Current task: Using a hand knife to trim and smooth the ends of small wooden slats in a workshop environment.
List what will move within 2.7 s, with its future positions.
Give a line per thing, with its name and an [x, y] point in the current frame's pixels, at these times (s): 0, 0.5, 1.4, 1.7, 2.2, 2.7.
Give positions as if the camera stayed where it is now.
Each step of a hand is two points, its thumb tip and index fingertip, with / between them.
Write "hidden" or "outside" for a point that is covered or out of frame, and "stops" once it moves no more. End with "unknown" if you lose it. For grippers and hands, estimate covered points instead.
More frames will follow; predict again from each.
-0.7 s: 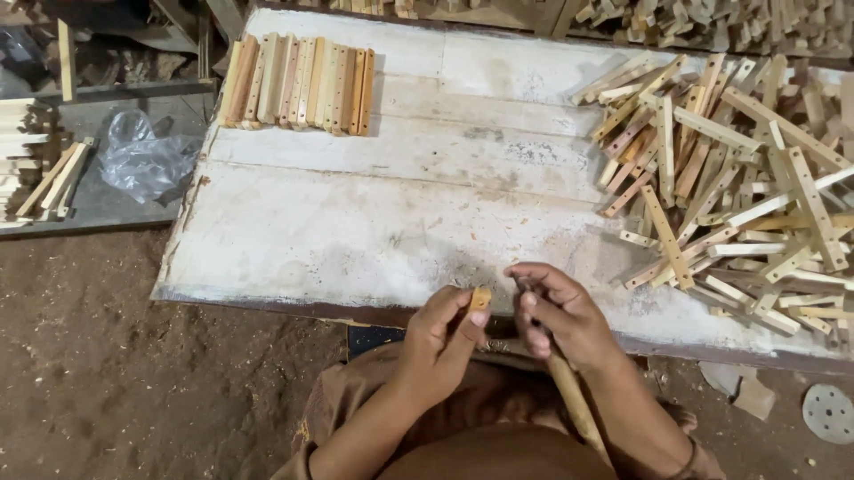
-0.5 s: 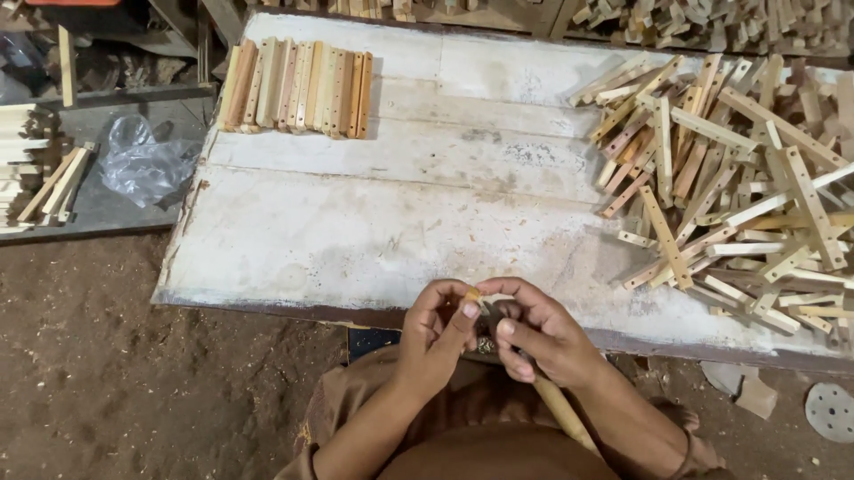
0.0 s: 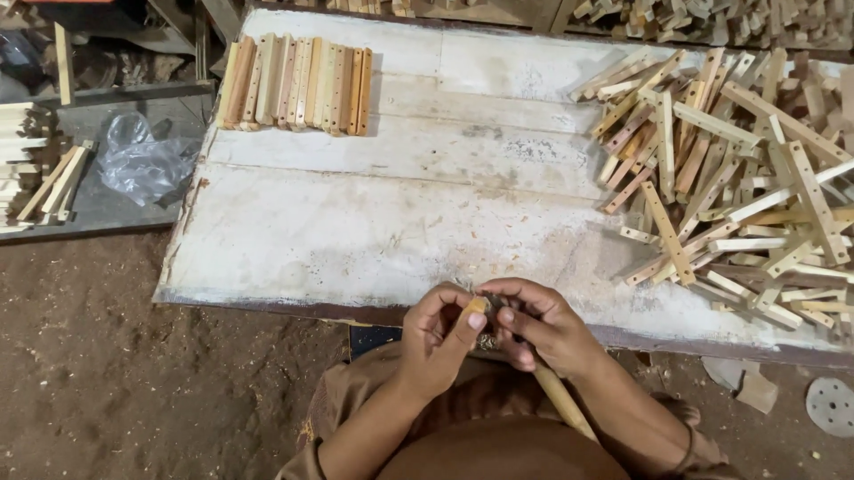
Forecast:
small wooden slat: [476, 307] [467, 319] [473, 300] [475, 301] [467, 301] [454, 299]
left hand: [479, 312]/[478, 309] [472, 323]/[470, 327] [471, 303]/[476, 310] [473, 307]/[483, 308] [469, 307]/[477, 305] [446, 307]/[469, 293]
right hand: [502, 317]/[479, 291] [495, 328]/[471, 306] [487, 323]/[467, 297] [491, 327]/[469, 299] [492, 322]/[469, 297] [501, 313]/[477, 282]

